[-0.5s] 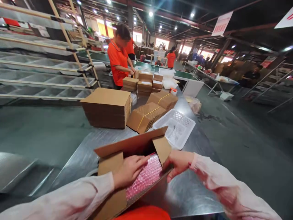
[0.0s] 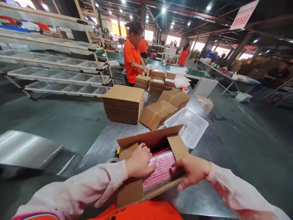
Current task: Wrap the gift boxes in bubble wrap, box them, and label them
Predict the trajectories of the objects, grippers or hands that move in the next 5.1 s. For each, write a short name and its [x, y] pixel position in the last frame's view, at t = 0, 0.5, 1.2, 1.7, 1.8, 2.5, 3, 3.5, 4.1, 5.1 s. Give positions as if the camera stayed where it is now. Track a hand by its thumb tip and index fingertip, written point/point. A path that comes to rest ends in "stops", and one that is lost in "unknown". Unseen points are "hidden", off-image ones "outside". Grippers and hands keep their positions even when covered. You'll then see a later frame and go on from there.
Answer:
brown cardboard shipping box: [151, 166] [154, 164] [152, 164] [155, 164] [155, 163] [156, 163] [155, 155] [155, 156] [151, 162] [149, 155]
pink bubble-wrapped gift box: [158, 170] [160, 166] [155, 158] [155, 158] [155, 158] [155, 158] [155, 158] hidden hidden hidden
left hand: [154, 165]/[148, 159] [159, 181]/[154, 157] [143, 160]/[149, 152] [143, 156]/[148, 138] [145, 145]/[146, 122] [145, 143]/[151, 130] [138, 143]/[145, 133] [156, 154]/[153, 137] [155, 156]/[155, 141] [120, 152]/[124, 143]

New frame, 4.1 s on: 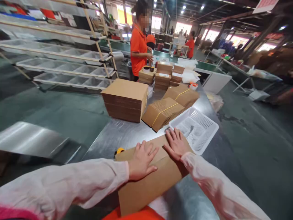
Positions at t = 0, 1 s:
brown cardboard shipping box: [153, 171] [151, 166]
left hand: [158, 165]/[158, 147] [118, 160]/[124, 147]
right hand: [162, 144]/[163, 135] [148, 152]/[151, 141]

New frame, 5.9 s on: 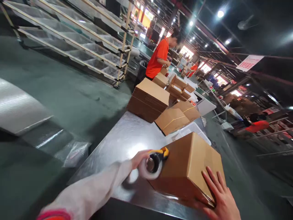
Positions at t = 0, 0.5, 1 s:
brown cardboard shipping box: [190, 168] [204, 193] [211, 197]
tape roll with yellow dispenser: [152, 164] [160, 161] [160, 169]
left hand: [149, 160]/[154, 157] [158, 154]/[159, 154] [160, 167]/[159, 162]
right hand: [197, 195]/[203, 171] [194, 204]/[193, 171] [188, 201]/[194, 160]

